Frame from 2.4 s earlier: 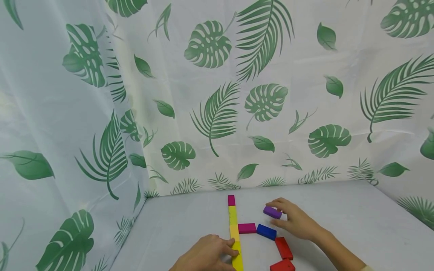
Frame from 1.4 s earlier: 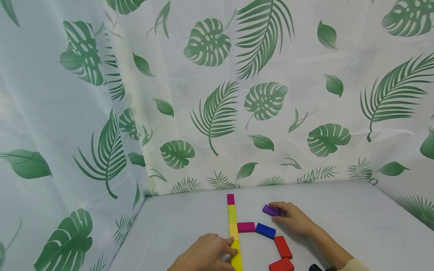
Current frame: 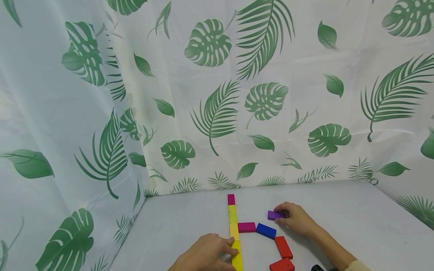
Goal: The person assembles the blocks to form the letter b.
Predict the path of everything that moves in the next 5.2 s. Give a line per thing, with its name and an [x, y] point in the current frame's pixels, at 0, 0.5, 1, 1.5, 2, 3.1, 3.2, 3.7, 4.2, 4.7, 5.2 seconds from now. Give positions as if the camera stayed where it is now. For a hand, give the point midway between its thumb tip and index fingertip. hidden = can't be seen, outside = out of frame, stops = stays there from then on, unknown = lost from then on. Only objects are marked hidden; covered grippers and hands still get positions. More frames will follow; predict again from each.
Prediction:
purple block: [276, 215] [276, 212] [272, 211] [270, 211] [265, 215] [257, 230] [257, 231] [257, 239] [255, 245] [253, 252] [254, 259]
right hand: [281, 216] [281, 213] [276, 210] [271, 209] [265, 213] [259, 229] [259, 230] [258, 238] [257, 244] [256, 251] [256, 259]

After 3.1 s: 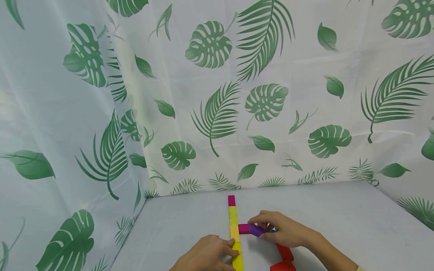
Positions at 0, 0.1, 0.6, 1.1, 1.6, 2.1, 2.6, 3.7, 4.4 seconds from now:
purple block: [258, 231] [257, 233] [257, 240] [255, 246] [254, 253] [254, 261] [254, 267] stops
right hand: [259, 230] [259, 231] [259, 239] [258, 245] [257, 252] [257, 260] [259, 264] [256, 268] [280, 265]

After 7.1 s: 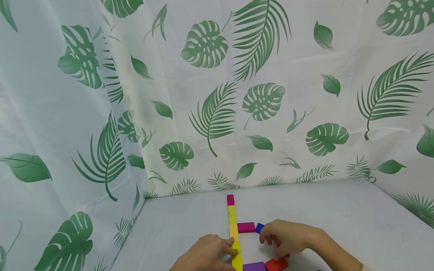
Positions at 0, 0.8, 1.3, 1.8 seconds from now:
right hand: [274, 250] [289, 241] stops

